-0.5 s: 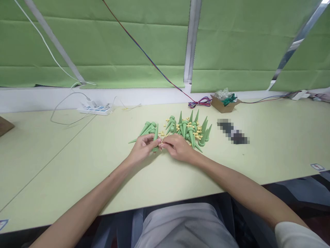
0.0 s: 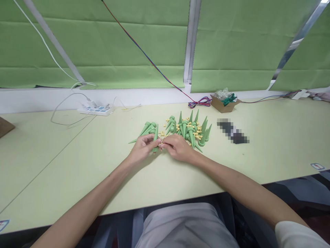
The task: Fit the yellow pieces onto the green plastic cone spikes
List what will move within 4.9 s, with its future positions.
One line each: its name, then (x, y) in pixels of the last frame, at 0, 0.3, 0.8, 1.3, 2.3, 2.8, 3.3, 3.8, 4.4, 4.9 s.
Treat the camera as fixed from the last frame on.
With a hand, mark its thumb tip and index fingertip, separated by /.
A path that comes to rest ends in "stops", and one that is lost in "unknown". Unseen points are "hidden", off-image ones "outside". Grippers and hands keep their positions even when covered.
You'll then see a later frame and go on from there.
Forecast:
green plastic cone spike: (156, 140) (156, 140) (157, 139) (157, 139) (157, 140) (160, 144) (164, 150) (163, 146) (166, 144) (162, 119)
small yellow plastic piece: (162, 141) (162, 141) (162, 141) (162, 141) (160, 143) (160, 146) (166, 153) (164, 152) (165, 149) (163, 124)
left hand: (164, 142)/(160, 146) (165, 141)/(162, 145) (164, 141)/(160, 146) (165, 141)/(160, 146) (162, 134)/(165, 141) (163, 137)/(167, 144) (169, 143)/(167, 154) (162, 140)/(159, 149) (151, 130)/(155, 144) (152, 131)/(155, 145)
right hand: (161, 144)/(163, 151) (162, 143)/(164, 151) (162, 143)/(165, 151) (162, 144)/(166, 151) (162, 139)/(166, 150) (168, 133)/(171, 141) (167, 134)/(170, 141) (165, 140)/(165, 142) (162, 132)/(166, 139) (161, 110)/(160, 115)

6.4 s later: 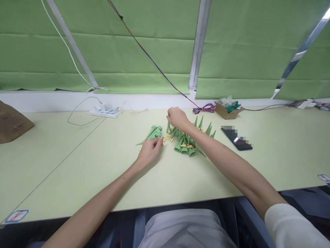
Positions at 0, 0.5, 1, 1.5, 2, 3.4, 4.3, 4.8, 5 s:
green plastic cone spike: hidden hidden hidden (147, 147) (149, 144) (152, 144) stops
left hand: (164, 137)/(161, 150) (151, 136)/(152, 138) (152, 139)/(150, 142) (149, 140)/(140, 146) (153, 147)/(144, 150) (159, 135)/(150, 137) (162, 137)/(154, 137) stops
right hand: (170, 116)/(169, 116) (161, 139)/(162, 142) (155, 157)/(158, 160) (155, 159)/(158, 164) (156, 159)/(159, 165) (158, 155)/(154, 151) (158, 152)/(154, 151) (157, 152)/(154, 151) (155, 151)/(154, 151)

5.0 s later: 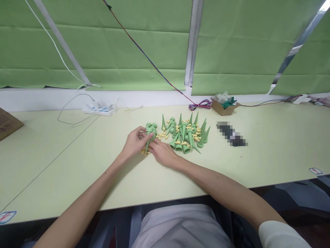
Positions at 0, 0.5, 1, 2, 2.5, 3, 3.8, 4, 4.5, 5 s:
green plastic cone spike: (148, 142) (145, 139) (156, 147) stops
left hand: (156, 134)/(148, 134) (151, 128)/(144, 129) (162, 142)/(160, 137) (163, 144)/(161, 138) (159, 139)/(161, 141) (159, 139)/(161, 142) (153, 134)/(153, 137) (154, 136)/(156, 135) (159, 141)/(161, 140) (159, 139)/(159, 141)
right hand: (150, 149)/(149, 149) (149, 146)/(146, 148) (165, 137)/(163, 139) (166, 136)/(163, 138) (166, 135)/(164, 136) (163, 137)/(163, 139) (166, 134)/(167, 138) stops

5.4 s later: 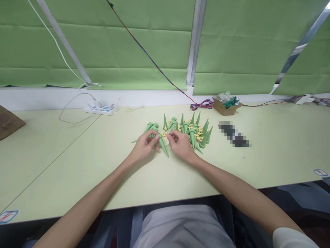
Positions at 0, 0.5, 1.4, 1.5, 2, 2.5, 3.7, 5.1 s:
green plastic cone spike: (163, 145) (164, 146) (165, 147) (165, 147) (164, 145) (162, 140) (161, 141) (163, 137)
left hand: (162, 136)/(159, 138) (164, 137)/(160, 141) (163, 138)/(163, 144) (163, 138)/(163, 143) (162, 140)/(163, 141) (163, 143)/(163, 144) (162, 132)/(161, 148) (164, 141)/(163, 144)

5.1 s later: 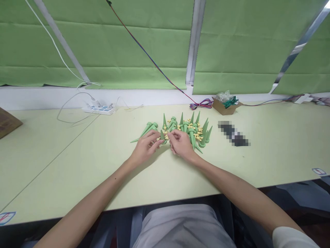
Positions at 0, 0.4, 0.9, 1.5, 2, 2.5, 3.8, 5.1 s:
left hand: (163, 140)/(162, 144) (162, 134)/(161, 141) (165, 137)/(165, 149) (167, 145)/(162, 147) (164, 144)/(155, 148) (162, 136)/(161, 146) (165, 142)/(158, 151) (166, 142)/(164, 134)

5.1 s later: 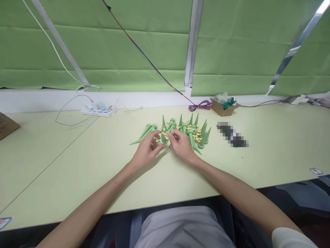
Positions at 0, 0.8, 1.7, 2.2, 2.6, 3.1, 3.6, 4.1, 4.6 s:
left hand: (165, 144)/(163, 135) (164, 140)/(160, 152) (163, 145)/(160, 144) (164, 139)/(164, 151) (162, 137)/(165, 147) (166, 145)/(160, 151) (165, 145)/(160, 149) (163, 139)/(162, 142) (162, 136)/(164, 149)

